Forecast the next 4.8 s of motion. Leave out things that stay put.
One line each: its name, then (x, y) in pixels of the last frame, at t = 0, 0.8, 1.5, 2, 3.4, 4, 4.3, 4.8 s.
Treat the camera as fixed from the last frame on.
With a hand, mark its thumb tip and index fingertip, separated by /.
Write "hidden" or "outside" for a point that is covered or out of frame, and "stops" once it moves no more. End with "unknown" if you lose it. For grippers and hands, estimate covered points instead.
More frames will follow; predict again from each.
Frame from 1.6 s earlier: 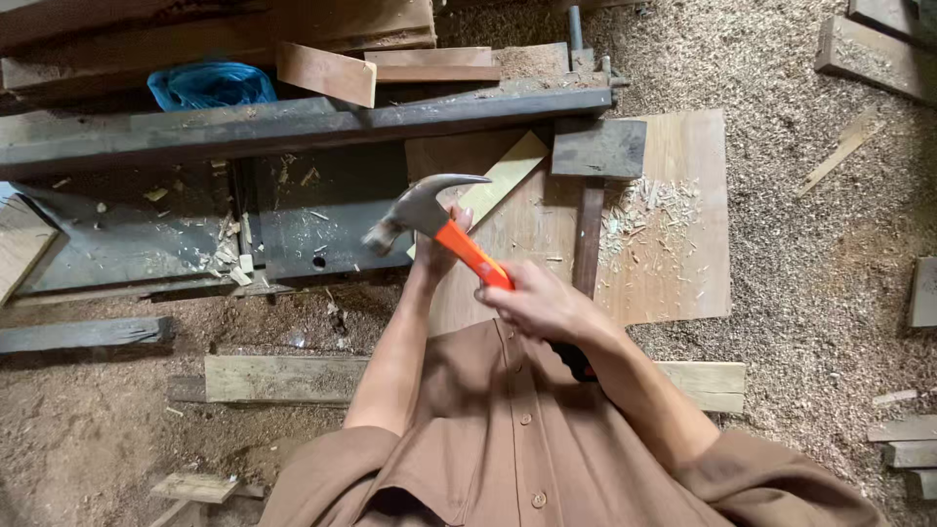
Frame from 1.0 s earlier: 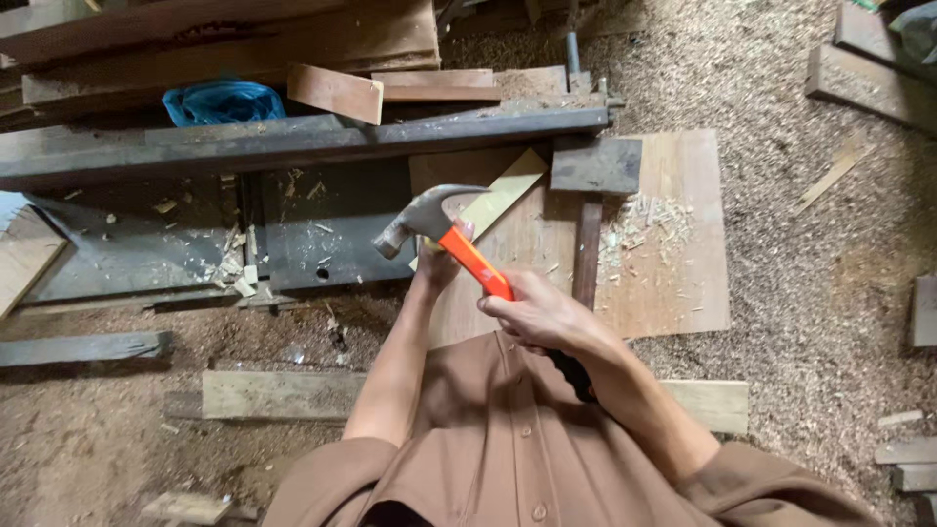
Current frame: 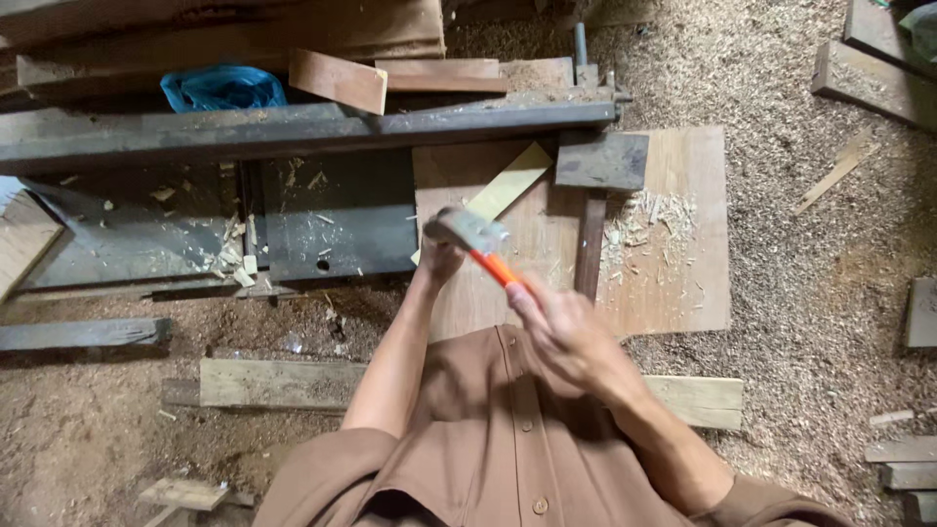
claw hammer with orange and black handle: (498, 271) (499, 296) (499, 306) (486, 284) (489, 253) (524, 254) (561, 256) (584, 269)
yellow-handled chisel: hidden hidden hidden (458, 222) (459, 208) (483, 206) (515, 198) (532, 210)
left hand: (478, 224)/(481, 233) (457, 209)/(473, 206) (479, 209)/(468, 229) (483, 213)/(471, 233) (483, 201)/(484, 200) (500, 207)/(498, 198) (523, 201)/(519, 209) (524, 212)/(523, 209)
right hand: (516, 290)/(516, 300) (508, 307)/(505, 332) (508, 319)/(498, 331) (502, 309)/(509, 335) (504, 271)/(501, 297) (534, 272)/(526, 299) (566, 283)/(552, 311) (582, 278)/(559, 310)

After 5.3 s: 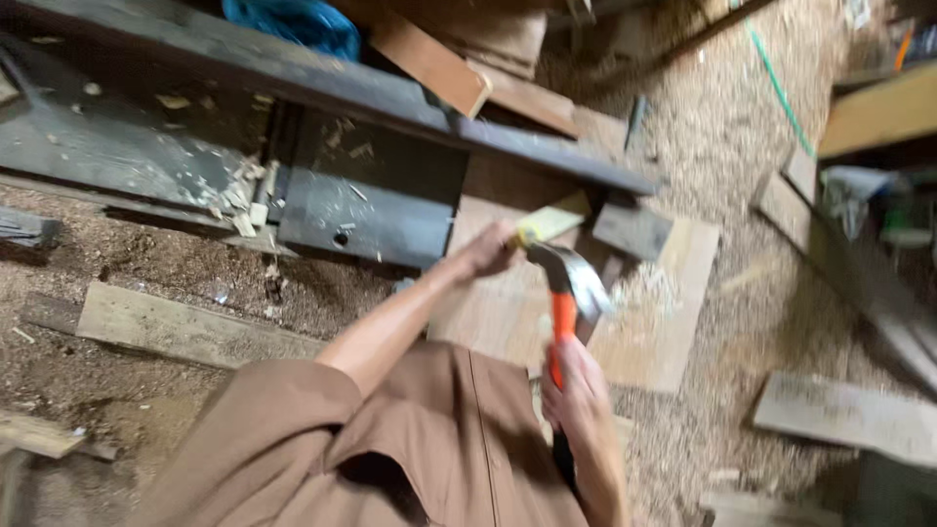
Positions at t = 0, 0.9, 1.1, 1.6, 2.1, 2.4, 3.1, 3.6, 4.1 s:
claw hammer with orange and black handle: (564, 316) (565, 318) (575, 329) (564, 328) (572, 336) (580, 329) (566, 328) (579, 339) (560, 318)

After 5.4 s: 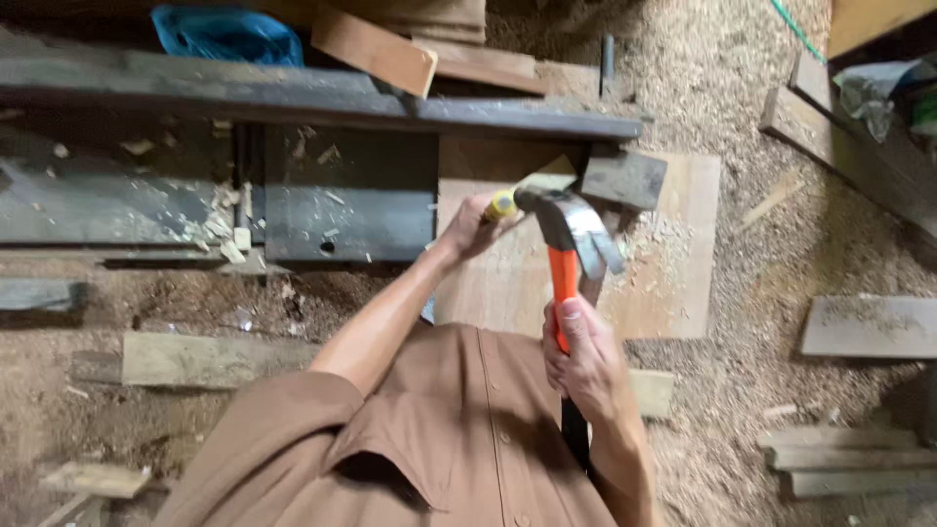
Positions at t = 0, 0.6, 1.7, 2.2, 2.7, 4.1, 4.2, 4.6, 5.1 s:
claw hammer with orange and black handle: (564, 278) (539, 265) (557, 276) (528, 249) (534, 261) (540, 269) (526, 264) (525, 273) (540, 277)
yellow-handled chisel: (498, 208) (494, 212) (501, 208) (477, 194) (469, 201) (488, 216) (481, 216) (479, 223) (480, 215)
left hand: (519, 214)/(516, 211) (519, 216)/(515, 213) (522, 215)/(515, 211) (505, 200)/(505, 201) (495, 204)/(499, 204) (499, 225)/(490, 220) (500, 223)/(495, 217) (495, 223)/(496, 212) (489, 222)/(480, 217)
right hand: (568, 301)/(547, 327) (550, 292)/(535, 322) (561, 295)/(542, 327) (541, 272)/(527, 304) (543, 279)/(535, 313) (547, 288)/(535, 320) (541, 289)/(533, 320) (539, 291)/(534, 322) (547, 293)/(534, 323)

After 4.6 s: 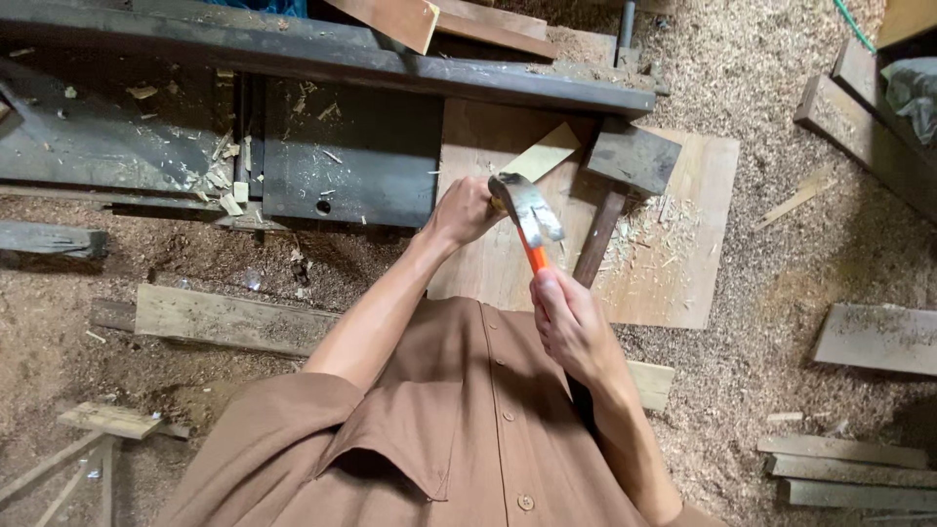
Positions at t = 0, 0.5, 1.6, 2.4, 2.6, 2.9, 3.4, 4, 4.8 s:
claw hammer with orange and black handle: (536, 256) (551, 261) (541, 260) (541, 262) (549, 268) (554, 274) (549, 261) (547, 260) (549, 252)
right hand: (548, 275)/(541, 307) (556, 278)/(541, 309) (554, 282)/(543, 313) (547, 283)/(543, 317) (555, 286)/(544, 317) (562, 289)/(553, 328) (556, 283)/(548, 315) (546, 277)/(540, 305) (556, 273)/(548, 307)

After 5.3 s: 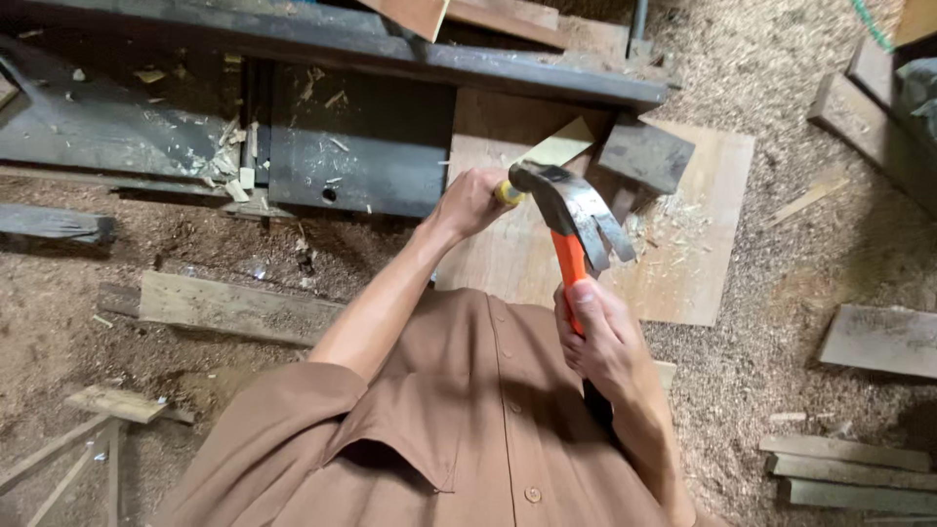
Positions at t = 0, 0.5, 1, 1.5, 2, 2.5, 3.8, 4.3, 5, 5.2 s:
claw hammer with orange and black handle: (572, 263) (561, 263) (553, 250) (555, 258) (566, 262) (544, 252) (557, 260) (568, 256) (565, 263) (553, 250)
left hand: (513, 200)/(506, 193) (516, 206)/(510, 195) (518, 202)/(515, 190) (518, 200)/(517, 174) (516, 202)/(518, 179) (513, 198)/(515, 178) (519, 197)/(516, 174) (506, 191)/(517, 165) (515, 205)/(512, 190) (515, 207)/(515, 184)

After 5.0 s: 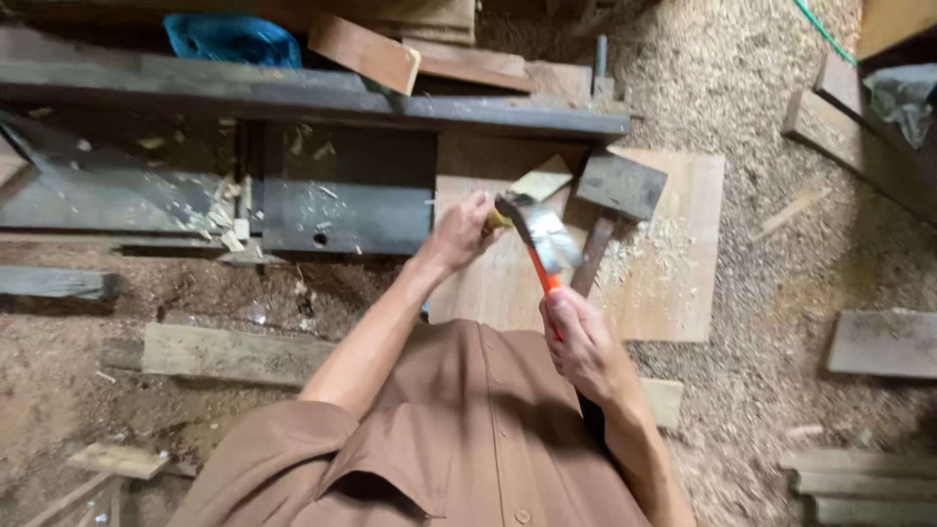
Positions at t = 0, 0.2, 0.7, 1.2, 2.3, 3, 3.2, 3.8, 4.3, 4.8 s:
claw hammer with orange and black handle: (548, 278) (536, 267) (544, 269) (559, 276) (548, 268) (555, 282) (522, 267) (534, 281) (521, 266) (530, 275)
yellow-handled chisel: (496, 220) (489, 217) (497, 219) (497, 211) (500, 218) (483, 214) stops
left hand: (503, 229)/(498, 215) (502, 230)/(501, 209) (498, 230)/(500, 209) (498, 230)/(499, 209) (499, 230)/(497, 214) (484, 223)/(487, 207) (485, 221)/(486, 198) (480, 222)/(492, 200) (486, 217)/(486, 200) (488, 220)/(484, 198)
right hand: (550, 293)/(541, 322) (556, 293)/(545, 322) (550, 288)/(544, 319) (558, 295)/(547, 327) (552, 287)/(543, 321) (564, 306)/(550, 340) (537, 285)/(529, 318) (545, 294)/(537, 332) (537, 289)/(530, 318) (542, 287)/(536, 321)

